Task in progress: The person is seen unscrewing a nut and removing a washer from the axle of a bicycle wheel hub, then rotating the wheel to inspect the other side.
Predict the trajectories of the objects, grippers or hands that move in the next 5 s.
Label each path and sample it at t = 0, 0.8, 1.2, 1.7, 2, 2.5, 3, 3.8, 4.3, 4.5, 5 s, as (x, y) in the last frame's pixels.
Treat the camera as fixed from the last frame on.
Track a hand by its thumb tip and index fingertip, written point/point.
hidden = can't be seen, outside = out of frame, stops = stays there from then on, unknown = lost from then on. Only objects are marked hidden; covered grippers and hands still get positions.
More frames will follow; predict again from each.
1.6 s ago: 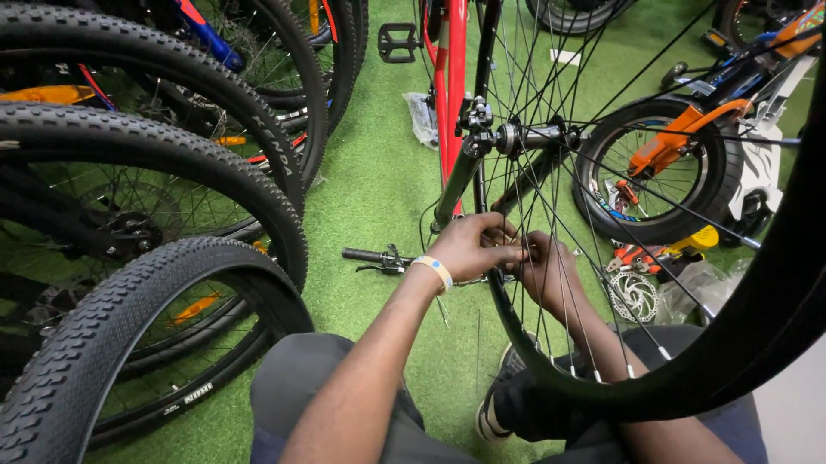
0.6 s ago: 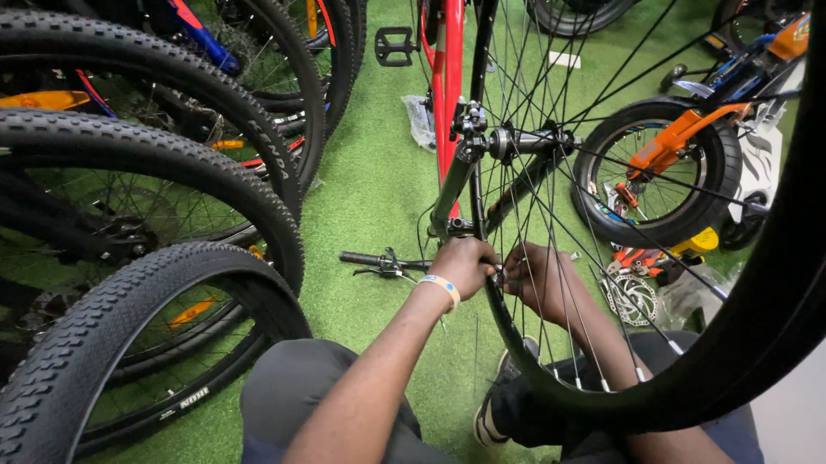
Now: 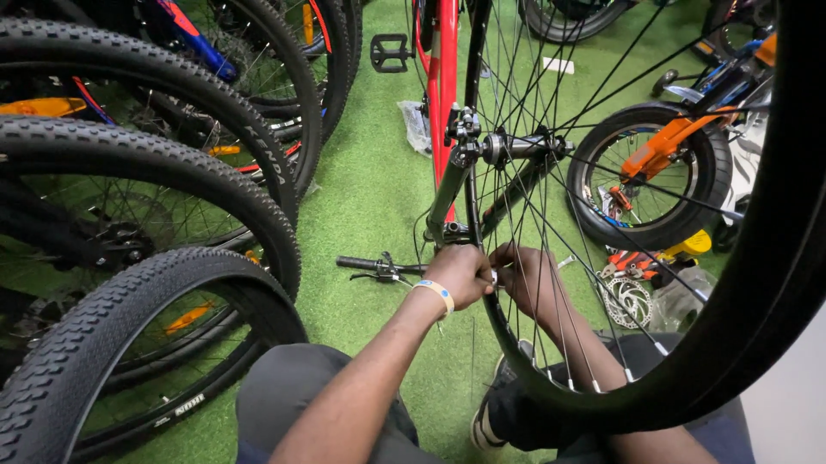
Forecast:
left hand: (492, 289)/(491, 287) (491, 284)/(490, 286) (484, 278)/(488, 284) (488, 276)/(488, 270) (493, 281)/(496, 292) (497, 268)/(499, 275) (479, 274)/(479, 283) (473, 277)/(487, 266) (477, 275)/(489, 266) (476, 275)/(488, 268) (484, 281)/(495, 273)
right hand: (500, 273)/(490, 265) (500, 269)/(483, 261) (498, 267)/(480, 260) (498, 264)/(479, 257) (496, 272)/(473, 267) (495, 276)/(475, 269) (512, 258)/(513, 248) (494, 283)/(496, 270) (501, 277)/(494, 273) (500, 276)/(490, 274) (501, 282)/(493, 283)

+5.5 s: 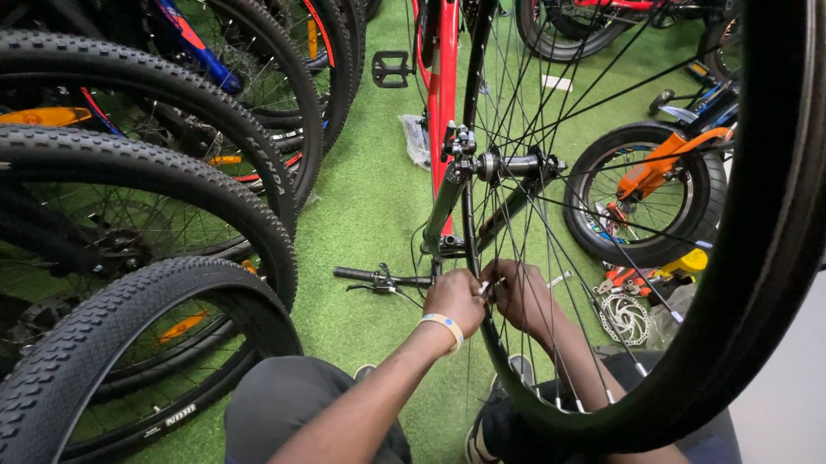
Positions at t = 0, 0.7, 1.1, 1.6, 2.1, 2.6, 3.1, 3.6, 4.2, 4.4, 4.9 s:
small round metal spoke wrench: (484, 290) (498, 266) (514, 263) (512, 259) (496, 271) (488, 283) (485, 286) stops
left hand: (478, 301)/(479, 300) (486, 245)/(486, 259) (509, 265)/(510, 257) (490, 246)/(497, 237) (487, 246)/(491, 236) (490, 247)/(494, 237) (492, 248)/(493, 239) (472, 261)/(481, 265) (487, 290)/(480, 283) (491, 299)/(477, 284) (474, 291)/(475, 277)
right hand: (501, 287)/(484, 283) (497, 259)/(499, 256) (496, 262)/(509, 251) (516, 261)/(512, 249) (504, 267)/(497, 263) (492, 282)/(485, 272) (490, 291)/(486, 284) (494, 291)/(481, 285) (494, 295)/(486, 291) (495, 285)/(489, 279) (492, 293)/(477, 286)

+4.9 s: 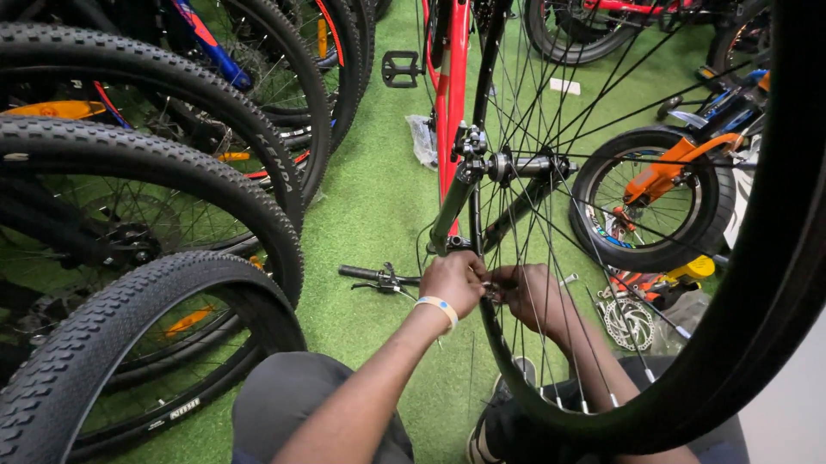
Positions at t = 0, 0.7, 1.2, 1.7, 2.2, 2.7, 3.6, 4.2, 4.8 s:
left hand: (481, 292)/(482, 279) (494, 306)/(485, 280) (489, 293)/(483, 280) (497, 236)/(495, 241) (492, 275)/(496, 273) (489, 280)/(486, 277) (487, 313)/(484, 302) (493, 298)/(479, 282) (497, 297)/(479, 280)
right hand: (499, 295)/(484, 287) (494, 287)/(494, 281) (491, 284)/(474, 273) (511, 276)/(507, 270) (496, 296)/(492, 292) (500, 294)/(489, 287) (497, 311)/(493, 307) (497, 306)/(490, 296) (499, 292)/(491, 287)

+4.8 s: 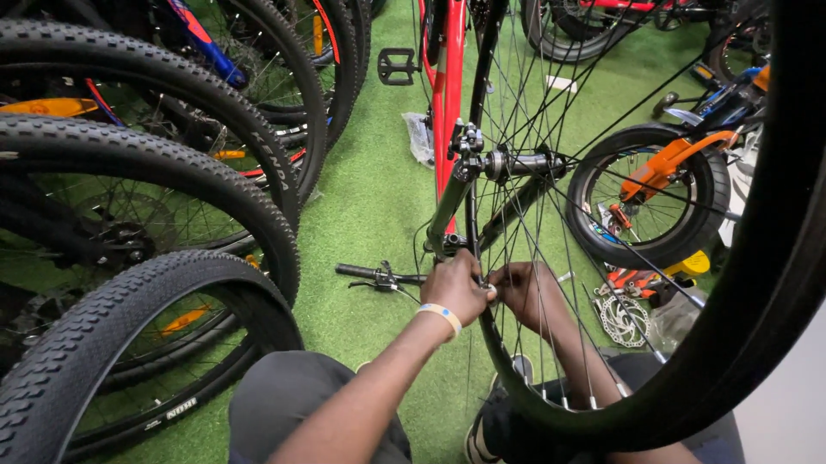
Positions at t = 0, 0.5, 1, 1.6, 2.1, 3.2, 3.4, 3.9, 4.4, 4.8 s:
small round metal spoke wrench: (489, 291) (485, 290) (486, 287) (507, 268) (522, 253) (514, 258) stops
left hand: (494, 296)/(476, 279) (480, 294)/(476, 282) (484, 296)/(470, 277) (498, 268)/(490, 238) (529, 276)/(503, 256) (518, 249)/(492, 237) (515, 246)/(487, 228) (521, 248)/(490, 232) (510, 256)/(506, 258) (499, 257)/(502, 252)
right hand: (496, 290)/(488, 286) (491, 295)/(482, 289) (486, 290)/(477, 279) (513, 272)/(513, 264) (531, 254)/(529, 244) (518, 261)/(515, 253) (515, 261)/(515, 252) (515, 262)/(513, 252) (518, 255)/(522, 250) (526, 256)/(520, 247)

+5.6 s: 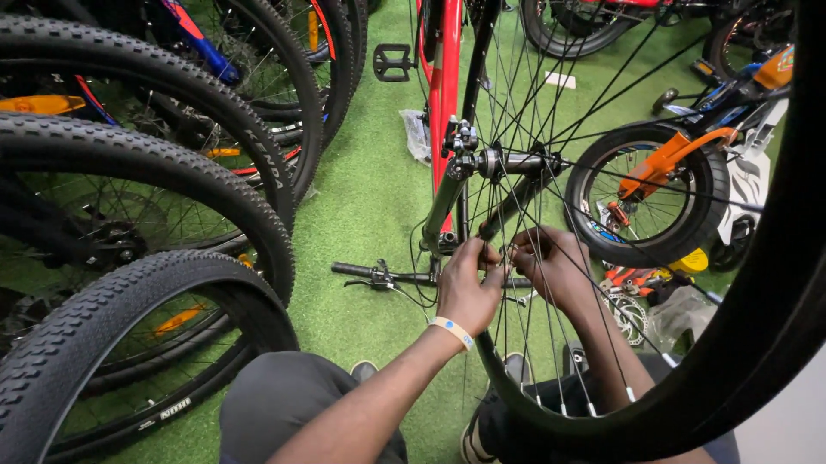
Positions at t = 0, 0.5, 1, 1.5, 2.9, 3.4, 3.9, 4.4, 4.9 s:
left hand: (497, 273)/(495, 262) (516, 278)/(483, 243) (494, 269)/(479, 242) (487, 242)/(473, 242) (489, 245)/(491, 255) (505, 259)/(478, 254) (512, 272)/(502, 251) (503, 267)/(491, 248) (493, 264)/(482, 245)

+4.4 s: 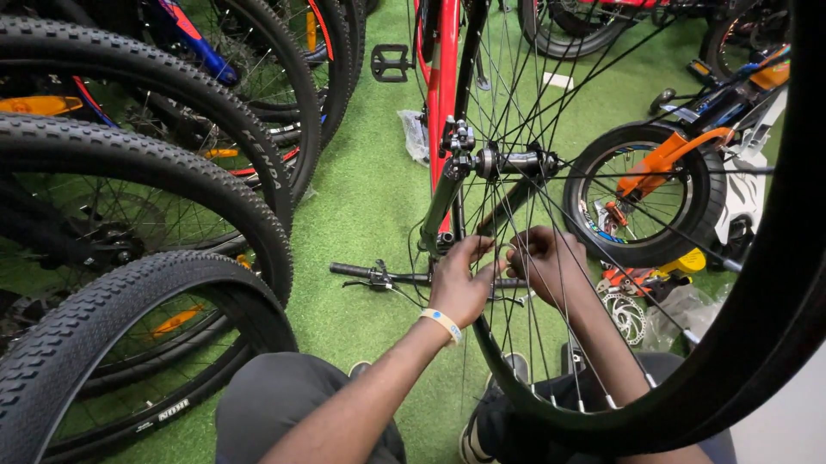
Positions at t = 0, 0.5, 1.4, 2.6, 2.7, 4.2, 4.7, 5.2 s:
small round metal spoke wrench: (506, 255) (506, 256) (504, 254) (480, 293) (480, 293) (482, 296) (482, 303) (489, 293)
left hand: (501, 267)/(488, 248) (491, 264)/(480, 245) (489, 257)/(491, 244) (488, 248)/(487, 231) (486, 248)/(487, 232) (491, 310)/(484, 312) (464, 290)/(466, 288) (475, 271)/(478, 263)
right hand: (514, 255)/(515, 246) (510, 256)/(513, 247) (509, 259)/(508, 249) (490, 298)/(486, 291) (489, 300)/(485, 291) (485, 290)/(477, 291) (479, 295)/(466, 289) (498, 299)/(496, 291)

